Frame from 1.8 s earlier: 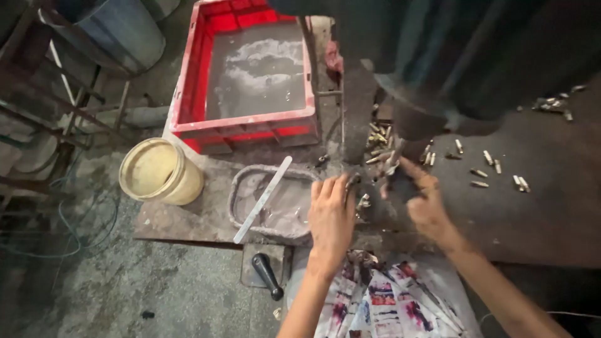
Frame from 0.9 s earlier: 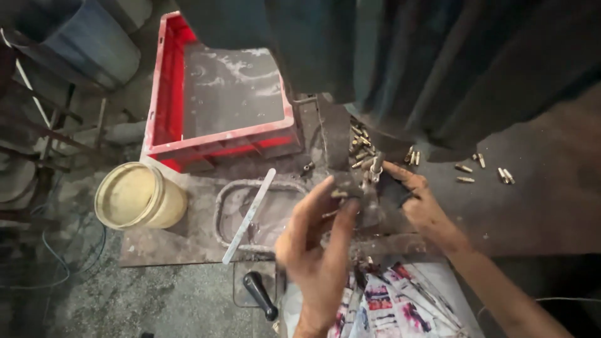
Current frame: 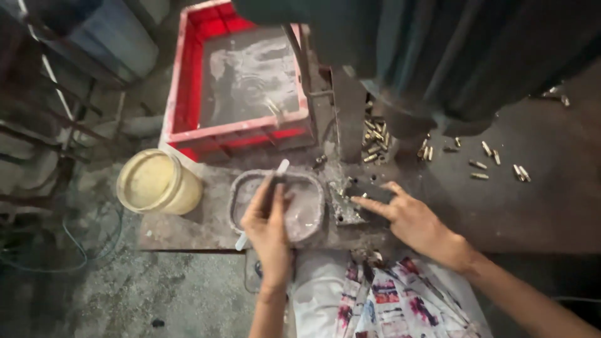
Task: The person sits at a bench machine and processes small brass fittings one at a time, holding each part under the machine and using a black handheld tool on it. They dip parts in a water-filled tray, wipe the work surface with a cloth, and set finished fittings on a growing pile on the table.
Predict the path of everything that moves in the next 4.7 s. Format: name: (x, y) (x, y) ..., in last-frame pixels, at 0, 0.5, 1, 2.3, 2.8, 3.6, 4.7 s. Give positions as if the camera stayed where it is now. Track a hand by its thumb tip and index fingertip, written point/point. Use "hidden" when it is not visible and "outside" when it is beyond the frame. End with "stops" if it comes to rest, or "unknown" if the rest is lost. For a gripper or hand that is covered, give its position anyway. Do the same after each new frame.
black handheld tool: (375, 199) (390, 188) (398, 180) (404, 173) (397, 174) (402, 191) (400, 183)
brass valve fitting: (279, 191) (380, 162) (374, 169) (382, 163) (375, 162) (385, 171) (386, 163)
left hand: (287, 191)/(282, 174) (378, 177)/(376, 158) (403, 240)/(410, 210) (365, 234)/(382, 205) (424, 223)/(422, 204) (301, 228)/(303, 222) (346, 220)/(336, 215)
right hand: (396, 219)/(356, 196) (398, 200)/(386, 165) (407, 191)/(386, 180) (399, 175)/(382, 158) (404, 183)/(378, 158) (405, 202)/(387, 169) (403, 193)/(381, 160)

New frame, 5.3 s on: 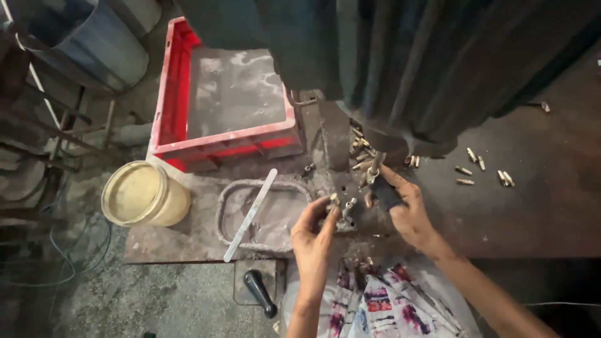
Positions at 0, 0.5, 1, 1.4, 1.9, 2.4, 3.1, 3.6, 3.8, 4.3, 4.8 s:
black handheld tool: (385, 192) (384, 193) (386, 198) (379, 213) (355, 200) (389, 196) (376, 190) (382, 186) (390, 181) (394, 176) (392, 181)
brass valve fitting: (333, 202) (331, 223) (292, 184) (257, 149) (209, 101) hidden hidden hidden hidden hidden hidden
brass valve fitting: (373, 172) (370, 172) (371, 168) (363, 195) (331, 203) (331, 200) stops
brass valve fitting: (349, 208) (349, 208) (341, 206) (334, 204) (304, 228) (378, 171) (362, 180) (357, 177) (365, 179) (368, 167) (365, 173)
brass valve fitting: hidden hidden hidden hidden hidden hidden (447, 112) (412, 254) (389, 246) (357, 211) (393, 235)
left hand: (335, 214)/(329, 200) (332, 234)/(322, 218) (355, 203)/(351, 179) (346, 206)/(344, 191) (315, 220)/(312, 208) (375, 187)/(372, 166) (472, 124)/(471, 112) (409, 250)/(413, 246) (395, 254)/(396, 244) (359, 227)/(351, 199) (381, 243)/(389, 229)
right hand: (388, 202)/(364, 169) (386, 200)/(366, 170) (379, 202)/(368, 176) (392, 224)/(369, 193) (380, 219)/(340, 204) (390, 204)/(379, 170) (387, 200)/(372, 172) (397, 194)/(373, 165) (399, 187)/(370, 170) (391, 182)/(364, 170) (405, 190)/(365, 173)

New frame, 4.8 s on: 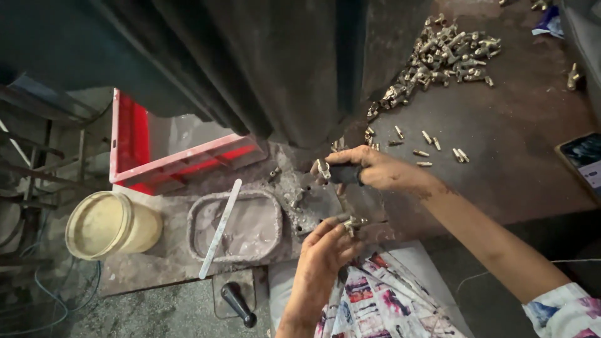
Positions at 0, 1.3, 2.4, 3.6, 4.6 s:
brass valve fitting: (323, 170) (323, 161) (333, 153) (328, 165) (329, 162)
brass valve fitting: (353, 224) hidden (307, 199) stops
left hand: (340, 233)/(348, 219) (345, 155)/(336, 150) (260, 227)/(259, 218) (304, 230)/(300, 223) (305, 218)/(295, 205)
right hand: (358, 181)/(319, 169) (364, 165)/(322, 159) (348, 185)/(334, 159) (345, 186)/(323, 165) (344, 183)/(322, 158)

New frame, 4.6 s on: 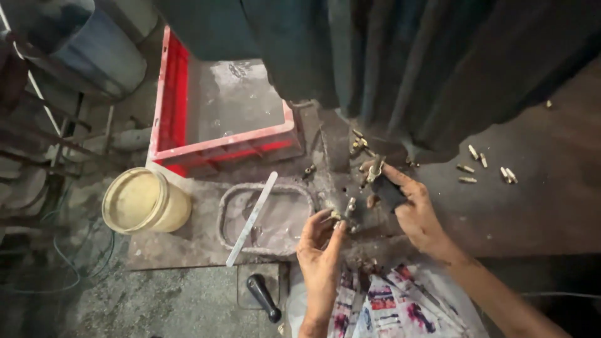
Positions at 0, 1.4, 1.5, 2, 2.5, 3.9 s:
black handheld tool: (388, 192) (412, 209) (474, 158) hidden hidden hidden
brass valve fitting: (350, 207) hidden hidden (364, 207) (372, 170) (373, 173)
left hand: (343, 226)/(331, 211) (344, 230)/(355, 210) (349, 230)/(354, 212) (379, 213)/(373, 201) (371, 181)/(370, 167) (370, 185)/(358, 172)
right hand: (388, 194)/(368, 165) (438, 225)/(406, 192) (474, 182)/(467, 139) (483, 9)/outside (530, 47)/(532, 17) (476, 40)/(483, 8)

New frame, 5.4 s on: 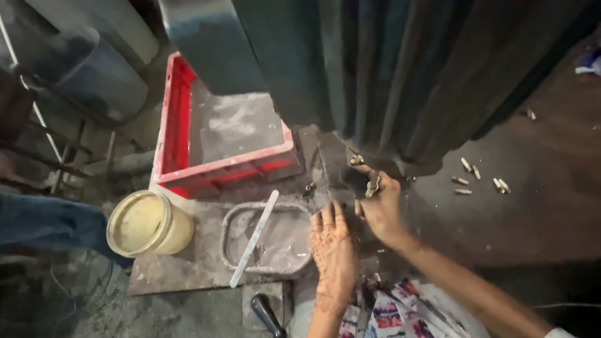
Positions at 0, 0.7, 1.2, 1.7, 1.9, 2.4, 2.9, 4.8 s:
brass valve fitting: hidden hidden hidden (345, 237) (345, 240) (347, 248) (342, 214) hidden
brass valve fitting: (373, 187) (374, 182) (373, 184) (373, 182) (369, 183) (372, 186) (370, 186) (339, 226)
left hand: (346, 232)/(329, 198) (347, 233)/(345, 202) (345, 233)/(346, 205) (352, 246)/(341, 231) (351, 249)/(340, 234) (352, 255)/(342, 240) (346, 222)/(322, 196) (313, 300)/(274, 285)
right hand: (349, 191)/(347, 174) (355, 180)/(353, 164) (354, 186)/(359, 184) (354, 184)/(354, 172) (353, 183)/(357, 176) (355, 183)/(356, 177) (351, 191)/(348, 178) (463, 310)/(463, 259)

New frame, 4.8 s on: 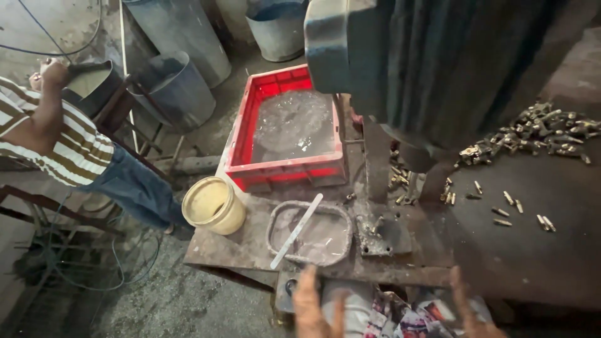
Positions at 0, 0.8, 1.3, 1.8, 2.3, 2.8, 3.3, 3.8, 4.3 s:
black handheld tool: hidden hidden (514, 278) (510, 292) (514, 212) (488, 194) (464, 167) (477, 176) (479, 178)
left hand: (341, 291)/(308, 269) (323, 178)/(287, 138) (314, 165)/(282, 139) (303, 152)/(272, 133) (312, 241)/(300, 195) (356, 284)/(345, 244) (384, 297)/(369, 264) (297, 173)/(292, 168) (306, 149)/(272, 127)
right hand: outside/(499, 297) (508, 275)/(530, 243) (538, 288)/(560, 231) (525, 302)/(554, 234) (524, 221)/(549, 181) (492, 201)/(516, 171) (462, 178)/(493, 147) (477, 184)/(509, 154) (480, 189)/(510, 158)

